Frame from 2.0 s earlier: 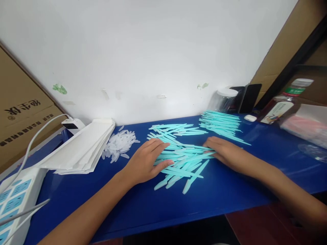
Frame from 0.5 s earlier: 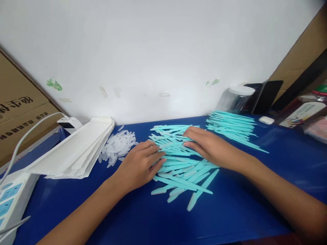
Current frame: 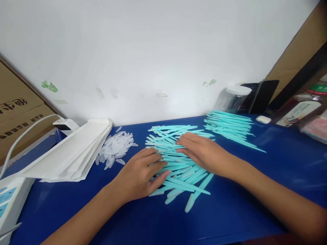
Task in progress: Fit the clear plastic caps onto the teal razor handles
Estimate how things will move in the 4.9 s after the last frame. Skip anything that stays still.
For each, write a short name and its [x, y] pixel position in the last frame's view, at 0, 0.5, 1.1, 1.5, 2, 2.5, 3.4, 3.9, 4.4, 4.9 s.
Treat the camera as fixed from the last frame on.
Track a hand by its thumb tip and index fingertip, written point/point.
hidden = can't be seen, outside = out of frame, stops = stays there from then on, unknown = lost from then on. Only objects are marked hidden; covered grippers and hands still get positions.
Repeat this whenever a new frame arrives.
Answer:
teal razor handles: hidden [172, 144] [174, 142] [176, 151] [173, 148] [160, 132] [162, 132] [164, 133] [160, 134] [163, 138]
left hand: [168, 172]/[170, 166] [171, 175]/[173, 170] [168, 173]/[170, 167] [172, 179]/[173, 176] [172, 175]/[169, 174] [171, 170]/[164, 159] [168, 165]/[164, 161] [171, 168]/[166, 163] [167, 165]/[165, 161] [172, 171]/[170, 165]
right hand: [179, 151]/[180, 151] [179, 150]/[180, 154] [188, 144]/[186, 152] [187, 150]/[182, 152] [186, 148]/[186, 147] [182, 157]/[181, 158] [177, 161]/[176, 159] [180, 155]/[181, 158] [182, 150]/[185, 154] [182, 145]/[197, 159]

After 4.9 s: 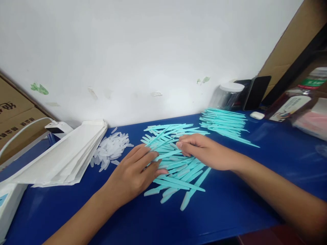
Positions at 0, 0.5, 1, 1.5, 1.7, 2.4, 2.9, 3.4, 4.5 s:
teal razor handles: [157, 138] [162, 141] [167, 145] [168, 146] [169, 147] [171, 149] [211, 111] [219, 126] hidden
left hand: [166, 171]/[163, 164] [168, 177]/[163, 171] [173, 185]/[166, 181] [171, 182]/[165, 178] [172, 181]/[164, 180] [172, 180]/[164, 182] [160, 165]/[154, 167] [159, 165]/[156, 164] [159, 163]/[158, 160]
right hand: [175, 144]/[190, 158] [178, 149]/[175, 150] [180, 143]/[171, 137] [178, 143]/[175, 145] [179, 145]/[173, 144] [180, 148]/[178, 154] [216, 116]/[215, 118] [224, 127]/[226, 127] [184, 154]/[180, 145]

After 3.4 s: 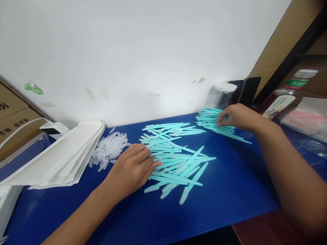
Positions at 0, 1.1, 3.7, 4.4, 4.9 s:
teal razor handles: hidden hidden hidden [190, 162] [180, 142]
right hand: [218, 125]/[221, 125] [182, 150]/[178, 142] [206, 131]/[209, 129] [191, 166]/[196, 163] [189, 147]/[196, 149]

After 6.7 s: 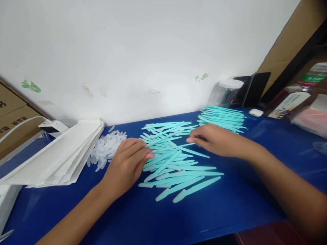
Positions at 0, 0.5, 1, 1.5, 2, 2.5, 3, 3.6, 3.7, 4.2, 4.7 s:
teal razor handles: [174, 147] [173, 146] [174, 148] [174, 154] [175, 149] [172, 148] [167, 148] [168, 152] [168, 151] [188, 130] [217, 119]
left hand: [151, 156]/[152, 155] [150, 155]/[154, 155] [158, 166]/[163, 165] [178, 194]/[179, 184] [176, 187]/[177, 182] [172, 182]/[172, 176] [172, 181]/[172, 176] [169, 179]/[165, 177] [168, 180]/[165, 178] [161, 171]/[158, 173] [151, 159]/[154, 159]
right hand: [187, 142]/[197, 149] [194, 172]/[200, 170] [194, 138]/[201, 137] [179, 155]/[182, 155] [183, 150]/[182, 149] [181, 155]/[179, 154] [178, 162]/[176, 156] [177, 159]/[177, 161] [177, 157]/[177, 159] [193, 134]/[192, 135] [217, 119]/[220, 118]

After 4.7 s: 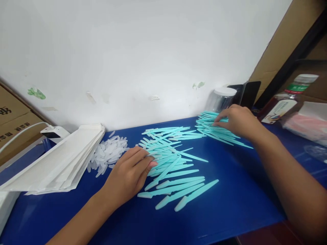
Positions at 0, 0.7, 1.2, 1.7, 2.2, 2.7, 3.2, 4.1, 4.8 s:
left hand: [152, 163]/[155, 163] [155, 163]/[156, 162] [147, 155]/[148, 157] [126, 144]/[121, 149] [115, 145]/[113, 147] [115, 142]/[118, 140] [152, 175]/[140, 171] [156, 164]/[152, 163] [157, 163]/[159, 158]
right hand: [214, 124]/[217, 123] [174, 164]/[170, 162] [189, 141]/[190, 143] [219, 131]/[223, 130] [208, 142]/[213, 141] [190, 146]/[195, 145] [181, 159]/[183, 153] [172, 163]/[171, 162] [180, 139]/[181, 145]

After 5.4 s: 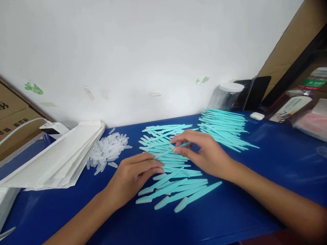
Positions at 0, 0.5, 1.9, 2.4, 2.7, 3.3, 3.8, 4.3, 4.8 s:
teal razor handles: [171, 150] [166, 144] [163, 138] [165, 134] [162, 134] [169, 142] [175, 154] [178, 155] [178, 157]
left hand: [160, 170]/[165, 167] [158, 163]/[161, 158] [155, 156]/[156, 154] [148, 149]/[150, 149] [149, 151]/[150, 149] [158, 166]/[164, 162] [159, 172]/[169, 167] [163, 178]/[171, 175] [167, 180]/[173, 175]
right hand: [174, 152]/[172, 146] [175, 163]/[176, 164] [182, 143]/[174, 139] [168, 168]/[174, 169] [177, 145]/[179, 152] [185, 138]/[178, 139] [188, 131]/[186, 139] [192, 137]/[194, 139] [186, 145]/[174, 143]

